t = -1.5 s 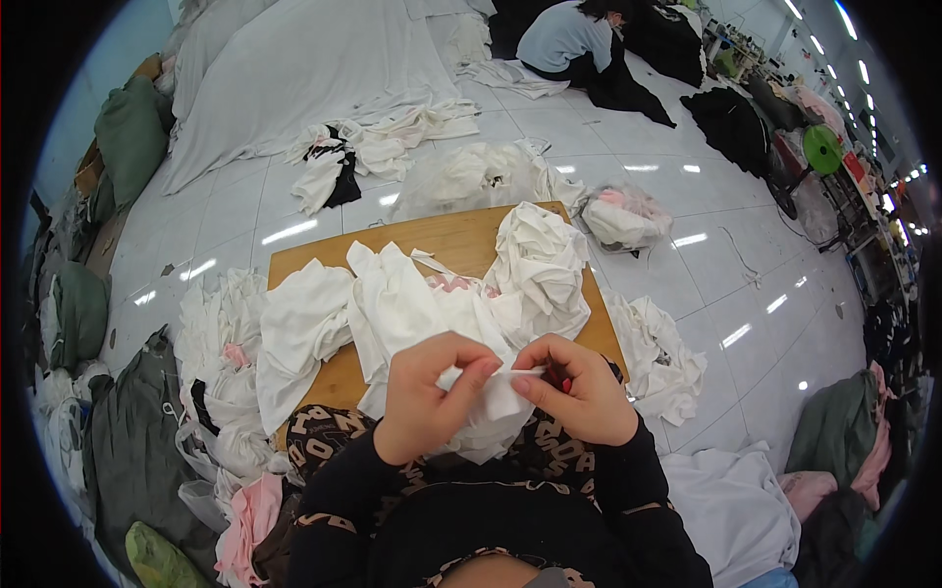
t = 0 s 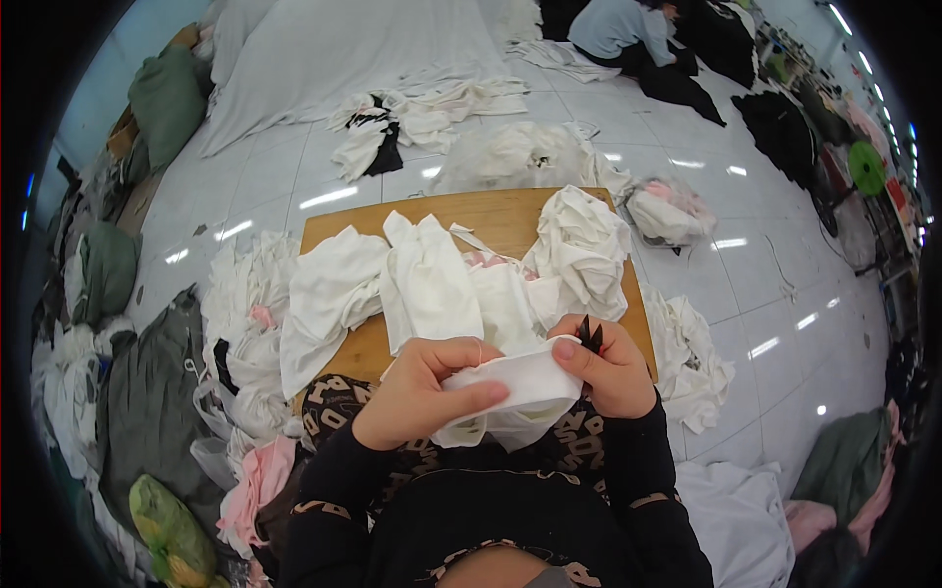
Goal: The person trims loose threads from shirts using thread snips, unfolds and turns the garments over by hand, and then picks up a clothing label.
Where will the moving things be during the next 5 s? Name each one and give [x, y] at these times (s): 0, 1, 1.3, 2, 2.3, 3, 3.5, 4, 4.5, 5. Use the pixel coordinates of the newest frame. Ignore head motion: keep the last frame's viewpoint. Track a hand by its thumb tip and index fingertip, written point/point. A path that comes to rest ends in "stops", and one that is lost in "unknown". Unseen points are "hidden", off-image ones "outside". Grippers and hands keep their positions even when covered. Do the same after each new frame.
white shirt: [493, 367] [492, 344] [494, 345] [499, 349] [503, 350] [498, 353] [493, 345] [512, 350] [510, 352] [501, 351]
red and black thread snips: [590, 338] [544, 380] [545, 377] [593, 386] [766, 375] [606, 379] [632, 361] [603, 382] [580, 436] [627, 385]
left hand: [500, 390]/[510, 371] [515, 392]/[527, 378] [517, 391]/[530, 378] [528, 410]/[533, 400] [509, 383]/[523, 375] [525, 397]/[534, 389] [500, 373]/[516, 365] [518, 394]/[536, 388] [520, 400]/[534, 397] [507, 385]/[525, 380]
right hand: [560, 345]/[552, 360] [551, 394]/[550, 351] [543, 390]/[547, 346] [623, 374]/[581, 359] [770, 373]/[753, 331] [565, 390]/[568, 388] [608, 365]/[605, 330] [563, 387]/[556, 366] [567, 424]/[555, 419] [581, 372]/[580, 331]

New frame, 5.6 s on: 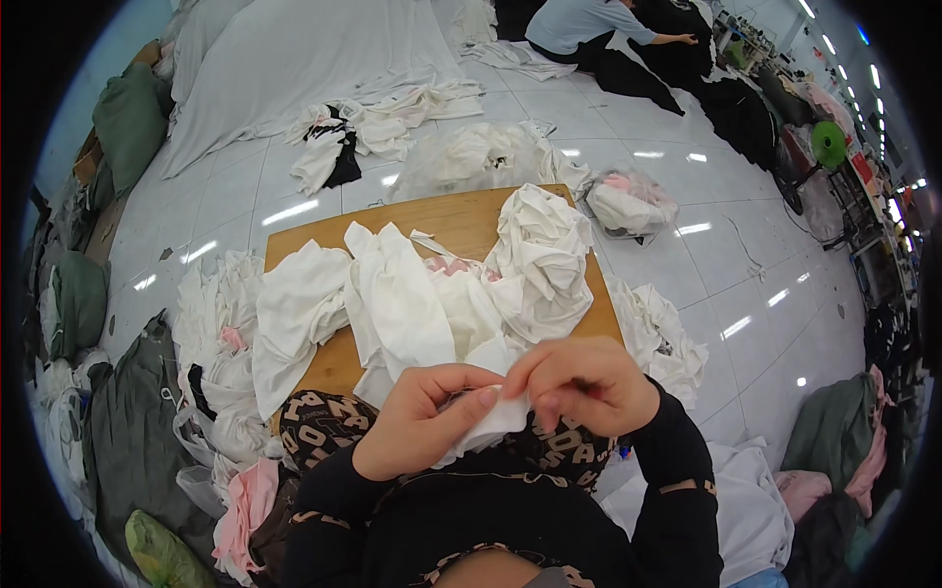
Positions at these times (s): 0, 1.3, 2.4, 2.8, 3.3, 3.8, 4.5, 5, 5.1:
red and black thread snips: [580, 387] [585, 331] [521, 380] [522, 381] [554, 369] [561, 386] [537, 387] [520, 387] [520, 386]
left hand: [492, 396]/[508, 392] [473, 383]/[491, 378] [495, 390]/[505, 376] [494, 384]/[508, 376] [499, 402]/[507, 393] [503, 398]/[514, 386] [471, 387]/[488, 377] [491, 396]/[506, 384] [493, 397]/[506, 385]
right hand: [541, 400]/[537, 402] [564, 365]/[564, 306] [539, 398]/[529, 359] [524, 390]/[523, 352] [593, 355]/[550, 336] [518, 389]/[513, 367] [566, 360]/[570, 294] [531, 399]/[524, 357] [532, 399]/[526, 357]

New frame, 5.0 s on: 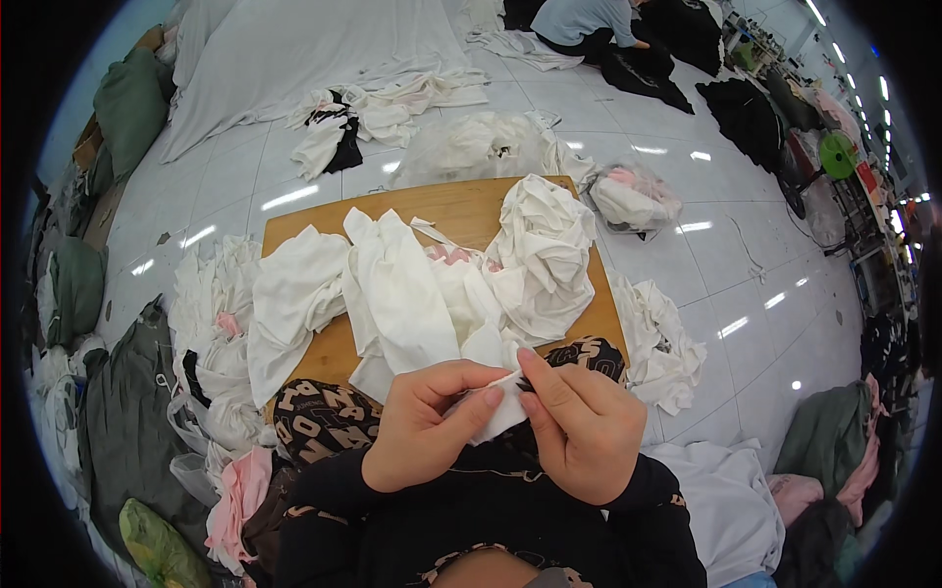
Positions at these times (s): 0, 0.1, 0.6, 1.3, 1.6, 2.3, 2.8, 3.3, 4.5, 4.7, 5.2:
white shirt: [474, 345] [474, 345] [476, 344] [477, 351] [481, 351] [478, 344] [467, 345] [467, 348] [470, 350] [474, 352] [466, 366]
red and black thread snips: [525, 385] [525, 384] [531, 382] [606, 383] [614, 373] [568, 404] [566, 337] [529, 392] [550, 377] [665, 325] [569, 383]
left hand: [495, 393]/[510, 381] [496, 394]/[510, 382] [495, 394]/[510, 376] [493, 398]/[506, 388] [499, 401]/[508, 390] [478, 376]/[502, 370] [474, 379]/[495, 364] [490, 392]/[506, 379] [500, 397]/[505, 384] [483, 388]/[496, 381] [350, 322]/[375, 346]
right hand: [537, 398]/[532, 355] [537, 397]/[533, 354] [520, 396]/[515, 355] [563, 388]/[558, 337] [563, 370]/[565, 366] [533, 403]/[534, 343] [546, 359]/[550, 306] [529, 402]/[533, 357] [574, 359]/[546, 335] [688, 311]/[646, 274] [530, 388]/[532, 379]

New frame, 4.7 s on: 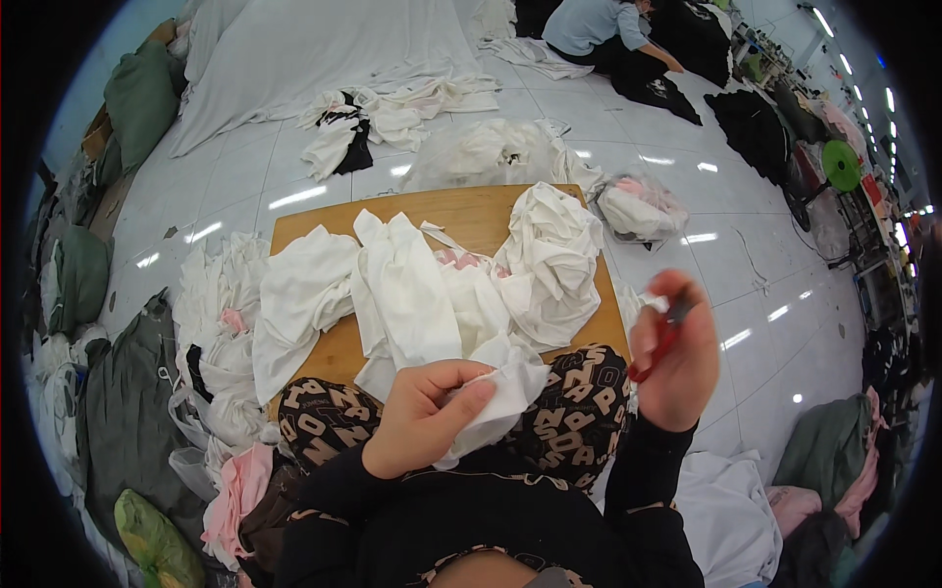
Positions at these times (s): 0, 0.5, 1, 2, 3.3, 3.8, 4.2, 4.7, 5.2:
white shirt: [481, 354] [473, 368] [484, 383] [435, 375] [453, 358] [457, 371] [464, 377] [455, 350] [466, 357]
red and black thread snips: [665, 331] [572, 386] [576, 375] [514, 360] hidden [527, 380] [556, 376] [540, 347] [573, 324]
left hand: [489, 389]/[502, 383] [365, 322]/[388, 346] [485, 367]/[494, 357] [481, 259]/[471, 290] [308, 295]/[322, 330] [470, 386]/[465, 334] [466, 378]/[473, 373] [464, 386]/[480, 377] [472, 401]/[488, 389]
right hand: [687, 317]/[648, 282] [535, 391]/[536, 382] [536, 377]/[530, 373] [497, 366]/[511, 333] [480, 357]/[482, 331] [485, 389]/[488, 345] [511, 377]/[510, 348] [535, 368]/[532, 325] [553, 350]/[558, 309]

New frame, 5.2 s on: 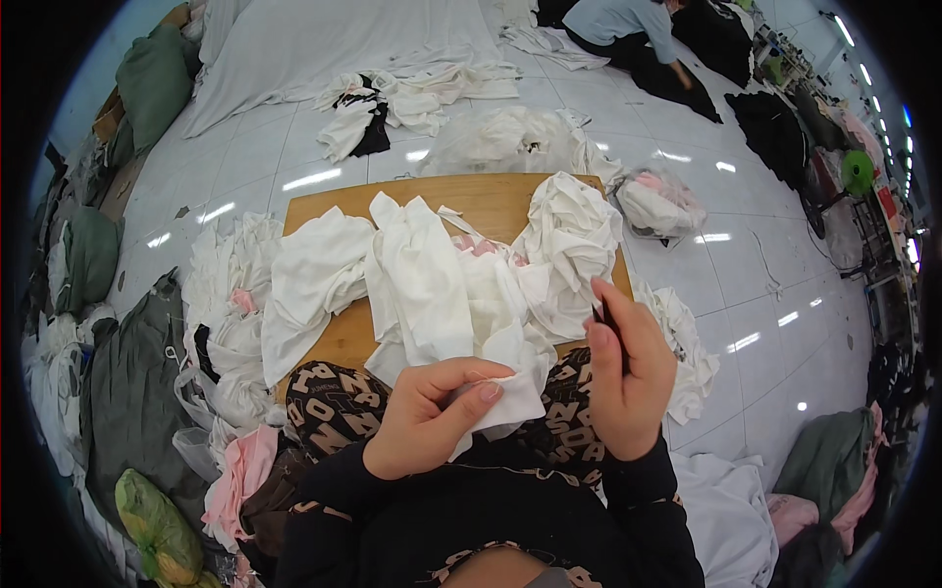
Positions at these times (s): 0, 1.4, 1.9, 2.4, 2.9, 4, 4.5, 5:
red and black thread snips: [605, 319] [547, 389] [544, 387] [545, 387] [535, 378] [540, 384] [547, 376] [677, 339]
left hand: [494, 394]/[511, 382] [503, 392]/[522, 378] [506, 391]/[525, 377] [501, 384]/[520, 363] [502, 383]/[517, 369] [507, 388]/[521, 372] [516, 398]/[521, 379] [488, 394]/[500, 380]
right hand: [582, 345]/[591, 303] [551, 403]/[554, 366] [551, 404]/[555, 367] [534, 401]/[535, 361] [534, 387]/[537, 351] [547, 395]/[544, 357] [543, 387]/[536, 350] [657, 367]/[638, 314]

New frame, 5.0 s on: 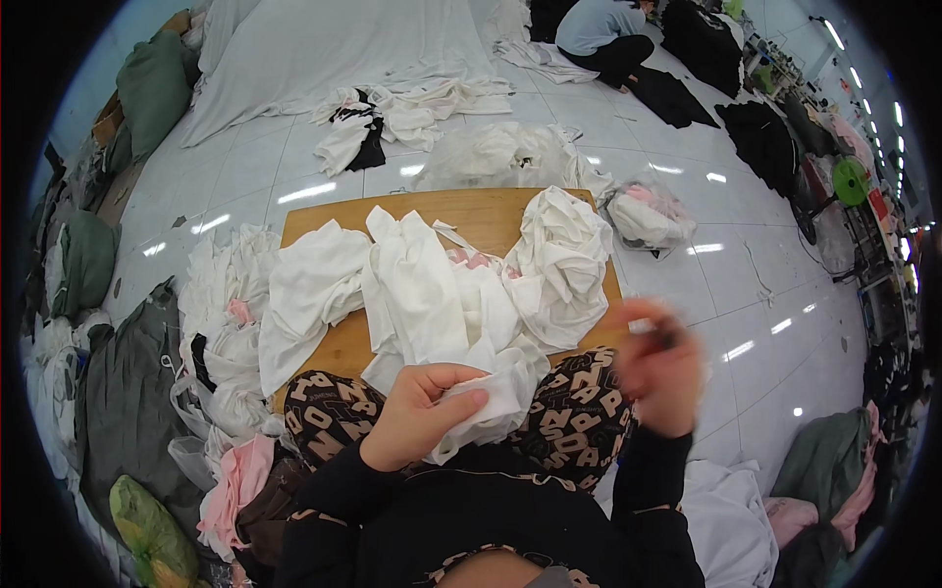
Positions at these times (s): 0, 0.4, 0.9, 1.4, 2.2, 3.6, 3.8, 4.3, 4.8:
red and black thread snips: [658, 338] [564, 351] [564, 383] [547, 387] [515, 394] [522, 390] [523, 391] [525, 392] [537, 392]
left hand: [480, 397]/[492, 384] [483, 398]/[498, 386] [479, 388]/[496, 382] [475, 411]/[484, 405] [478, 411]/[494, 390] [483, 405]/[499, 381] [484, 407]/[500, 383] stops
right hand: [639, 365]/[620, 316] [534, 355]/[527, 360] [524, 385]/[527, 374] [544, 363]/[530, 349] [520, 409]/[519, 367] [523, 405]/[526, 366] unknown

